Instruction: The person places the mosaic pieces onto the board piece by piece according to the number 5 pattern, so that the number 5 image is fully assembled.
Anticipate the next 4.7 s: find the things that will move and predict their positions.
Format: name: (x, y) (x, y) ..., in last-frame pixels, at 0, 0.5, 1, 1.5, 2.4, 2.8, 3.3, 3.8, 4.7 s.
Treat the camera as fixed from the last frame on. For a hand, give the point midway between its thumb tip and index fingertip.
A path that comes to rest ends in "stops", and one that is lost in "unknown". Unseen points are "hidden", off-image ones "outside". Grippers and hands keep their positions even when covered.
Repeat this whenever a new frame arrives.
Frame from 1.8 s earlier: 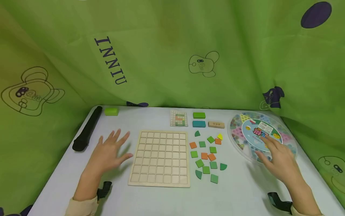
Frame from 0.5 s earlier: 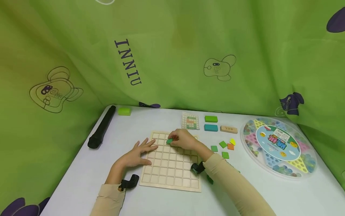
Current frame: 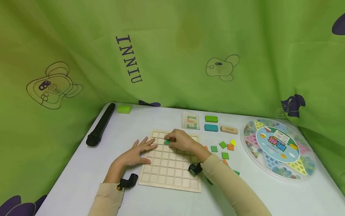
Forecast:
orange square tile: (205, 149) (205, 149) (188, 145) (166, 148) stops
orange square tile: (231, 147) (231, 147) (231, 147) (231, 147) (230, 147) (230, 149) (205, 149) (164, 155) (165, 155)
right hand: (166, 142) (204, 145) (189, 146) (165, 149) (231, 147) (233, 151) (205, 151) (163, 156) (212, 158)

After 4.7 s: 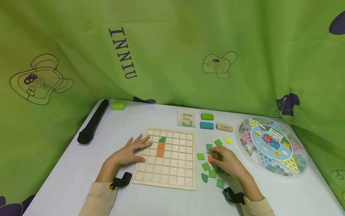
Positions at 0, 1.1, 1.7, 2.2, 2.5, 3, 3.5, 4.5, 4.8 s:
orange square tile: (210, 159) (167, 154) stops
orange square tile: (218, 162) (218, 162) (219, 160) (207, 156) (177, 157) (174, 155) stops
dark green square tile: (209, 146) (209, 146) (209, 146) (209, 146) (209, 146) (209, 146) (196, 144) (171, 141) (169, 141)
right hand: (208, 157) (166, 157) (218, 159) (206, 160) (177, 158) (173, 156) (186, 148) (171, 142) (170, 142)

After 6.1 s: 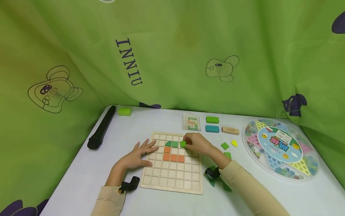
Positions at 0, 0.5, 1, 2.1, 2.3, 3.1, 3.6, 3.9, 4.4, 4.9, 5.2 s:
light green square tile: (225, 146) (225, 146) (225, 146) (189, 146) stops
yellow quarter-circle tile: (234, 143) (234, 143) (234, 143) (234, 143) (234, 143) (233, 143) (200, 154) (188, 159) stops
light green square tile: (227, 155) (227, 155) (227, 155) (227, 155) (227, 155) (227, 155) (227, 155) (227, 155) (227, 155) (227, 154) (217, 155)
right hand: (184, 144) (183, 146) (193, 142) (189, 146) (188, 148) (233, 144) (202, 152) (188, 158) (187, 159) (225, 154) (216, 157)

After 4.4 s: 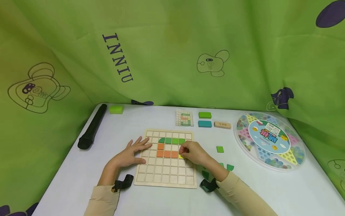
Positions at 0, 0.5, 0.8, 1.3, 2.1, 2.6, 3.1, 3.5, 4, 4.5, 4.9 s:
light green square tile: (220, 149) (219, 149) (210, 150) (181, 162) stops
light green square tile: (206, 164) (206, 164) (206, 164) (205, 164) (205, 163) (181, 170) stops
dark green quarter-circle tile: (230, 167) (230, 167) (230, 167) (230, 167) (230, 167) (230, 167) (230, 167) (230, 167) (191, 180) (181, 178) (181, 179)
right hand: (180, 156) (218, 149) (209, 152) (180, 164) (204, 166) (180, 173) (205, 165) (230, 169) (190, 181) (180, 179) (180, 180)

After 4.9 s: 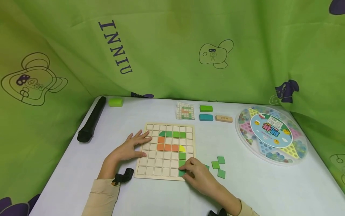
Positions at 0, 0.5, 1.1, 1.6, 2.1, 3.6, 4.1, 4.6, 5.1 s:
dark green square tile: (222, 173) (221, 174) (216, 187) (179, 173) (174, 172) stops
light green square tile: (215, 165) (215, 165) (215, 165) (215, 165) (215, 165) (166, 171) stops
dark green quarter-circle tile: (208, 167) (208, 167) (208, 167) (208, 167) (208, 167) (208, 167) (206, 167) (204, 166) (163, 170)
right hand: (180, 174) (221, 177) (217, 189) (181, 176) (178, 171) (167, 174) (188, 167) (204, 169) (163, 172)

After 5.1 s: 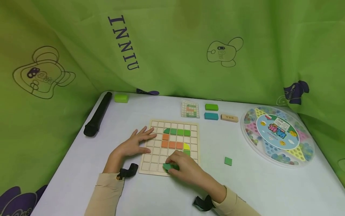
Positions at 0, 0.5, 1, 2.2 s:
dark green square tile: (228, 161) (228, 161) (228, 161) (213, 159)
right hand: (167, 169) (162, 169) (162, 169) (214, 161)

